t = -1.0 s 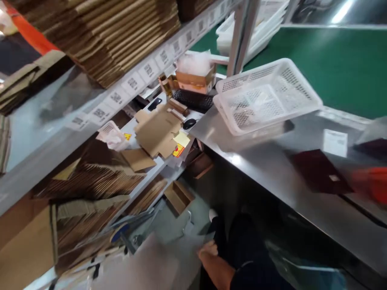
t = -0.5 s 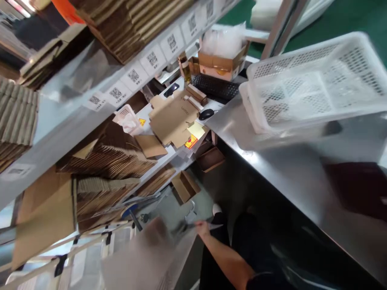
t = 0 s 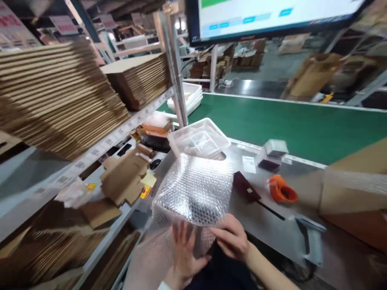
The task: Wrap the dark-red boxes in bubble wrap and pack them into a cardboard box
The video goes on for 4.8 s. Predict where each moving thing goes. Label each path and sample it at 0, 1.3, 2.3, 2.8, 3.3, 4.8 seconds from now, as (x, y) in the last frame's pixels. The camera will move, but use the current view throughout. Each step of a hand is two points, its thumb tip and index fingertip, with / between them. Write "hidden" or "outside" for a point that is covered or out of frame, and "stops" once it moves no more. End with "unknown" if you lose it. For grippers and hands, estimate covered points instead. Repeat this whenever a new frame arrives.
bubble wrap sheet: (190, 197) (223, 191) (225, 181) (223, 187) stops
left hand: (206, 244)/(199, 218) (219, 215)/(218, 207) (219, 206)/(221, 196) (218, 207)/(217, 198) (202, 198)/(201, 188) (196, 192)/(200, 185)
right hand: (217, 234)/(207, 227) (234, 169)/(235, 169) (228, 188)/(227, 190) (219, 196)/(217, 197) (217, 201)/(216, 199) unknown

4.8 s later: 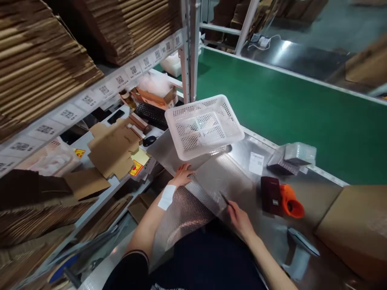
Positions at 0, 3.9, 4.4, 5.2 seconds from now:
bubble wrap sheet: (218, 179) (224, 187) stops
dark-red box: (271, 196) (262, 182) (218, 167) (224, 167)
left hand: (190, 180)/(195, 173) (213, 204)/(217, 191) (215, 204)/(219, 190) (224, 173)/(229, 173)

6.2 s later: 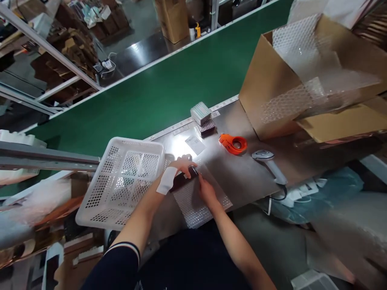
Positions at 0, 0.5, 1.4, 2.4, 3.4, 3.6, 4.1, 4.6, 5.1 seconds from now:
bubble wrap sheet: (195, 198) (195, 198) (195, 198) (195, 198) (198, 198) (197, 200) (193, 202) (189, 204) (189, 189)
dark-red box: (183, 178) (183, 178) (184, 175) (188, 177) (193, 191) (193, 192) (187, 214) outside (183, 185)
thin black knife: (197, 172) (214, 204) (236, 170) hidden hidden hidden (221, 174) stops
narrow bubble wrap strip: hidden (215, 189) (214, 167) (326, 91) hidden hidden hidden hidden hidden
right hand: (202, 187)/(199, 175) (220, 222)/(215, 207) (236, 179)/(235, 178) (362, 68)/outside (195, 178)/(199, 178) (192, 185)/(202, 183) unknown

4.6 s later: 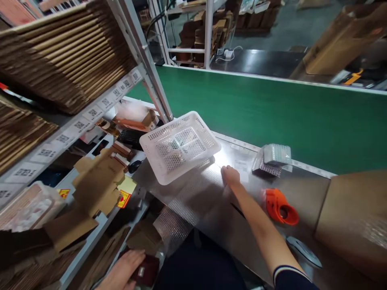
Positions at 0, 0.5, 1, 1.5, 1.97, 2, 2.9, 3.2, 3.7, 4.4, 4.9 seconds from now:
bubble wrap sheet: (193, 201) (207, 195) (200, 196) (197, 200) (201, 202) (201, 201) (202, 193) (199, 199) (196, 201) (198, 198) (197, 194)
dark-red box: (142, 268) (203, 186) (203, 179) (206, 176) (207, 184) (207, 184) (204, 183) (204, 185) (201, 186) (210, 179) (209, 175)
left hand: (127, 280)/(151, 255) (202, 193)/(208, 185) (193, 207)/(195, 194) (196, 208)/(196, 195) (194, 214)/(195, 201) (194, 214)/(195, 201) (197, 196)/(204, 187) (194, 194)/(202, 185) (196, 210)/(200, 197) (195, 214)/(201, 203) (195, 213)/(201, 203)
right hand: (223, 170)/(222, 171) (215, 189)/(213, 182) (206, 187)/(207, 177) (209, 184)/(210, 174) (216, 169)/(218, 167) (217, 170)/(218, 168) (209, 190)/(206, 189) (210, 197)/(206, 190) (204, 194)/(205, 184) (202, 185)/(201, 177) (209, 181)/(211, 174)

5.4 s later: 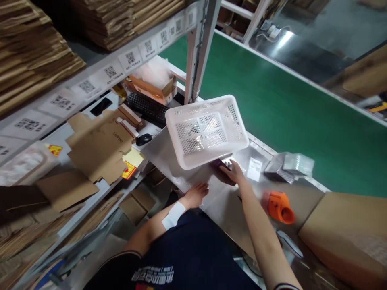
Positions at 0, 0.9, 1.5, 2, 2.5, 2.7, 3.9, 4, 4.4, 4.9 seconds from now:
bubble wrap sheet: (216, 187) (218, 180) (217, 184) (212, 184) (208, 184) (211, 179) (218, 177) (218, 177) (217, 179) (209, 184)
dark-red box: (223, 172) (221, 171) (221, 174) (214, 175) (209, 177) (221, 172) (230, 167) (229, 167) (229, 172) (215, 181)
left hand: (201, 198)/(209, 192) (215, 181)/(220, 172) (213, 175)/(222, 171) (204, 190)/(212, 180) (203, 194)/(207, 188) (214, 198)/(217, 187) (203, 199)/(207, 190) (202, 200)/(207, 190) (199, 200)/(205, 191) (188, 196)/(195, 191)
right hand: (223, 167)/(228, 161) (230, 175)/(227, 175) (224, 186)/(221, 179) (218, 182)/(217, 173) (209, 187)/(215, 172) (222, 181)/(228, 169) (225, 168)/(233, 160) (224, 168)/(231, 160) (220, 169)/(229, 163) (206, 189)/(203, 186)

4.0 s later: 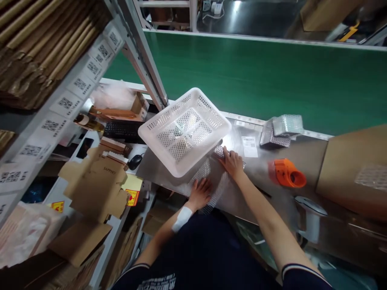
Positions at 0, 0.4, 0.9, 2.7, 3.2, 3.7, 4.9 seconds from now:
bubble wrap sheet: (218, 169) (218, 172) (211, 180) (206, 182) (205, 185) (230, 180) hidden
dark-red box: (225, 155) (226, 160) (216, 175) (207, 177) (205, 185) (228, 179) hidden
orange tape dispenser: (289, 174) (289, 174) (289, 174) (289, 174) (289, 174) (289, 174) (288, 240)
left hand: (211, 198)/(212, 186) (209, 199)/(212, 187) (196, 200)/(202, 192) (197, 192)/(198, 195) (208, 182)/(209, 181) (226, 170)/(224, 170) unknown
right hand: (220, 158)/(224, 148) (216, 161)/(223, 152) (209, 187)/(207, 184) (214, 187)/(213, 176) (211, 193)/(209, 187) (264, 175)/(264, 170) (304, 264)/(301, 253)

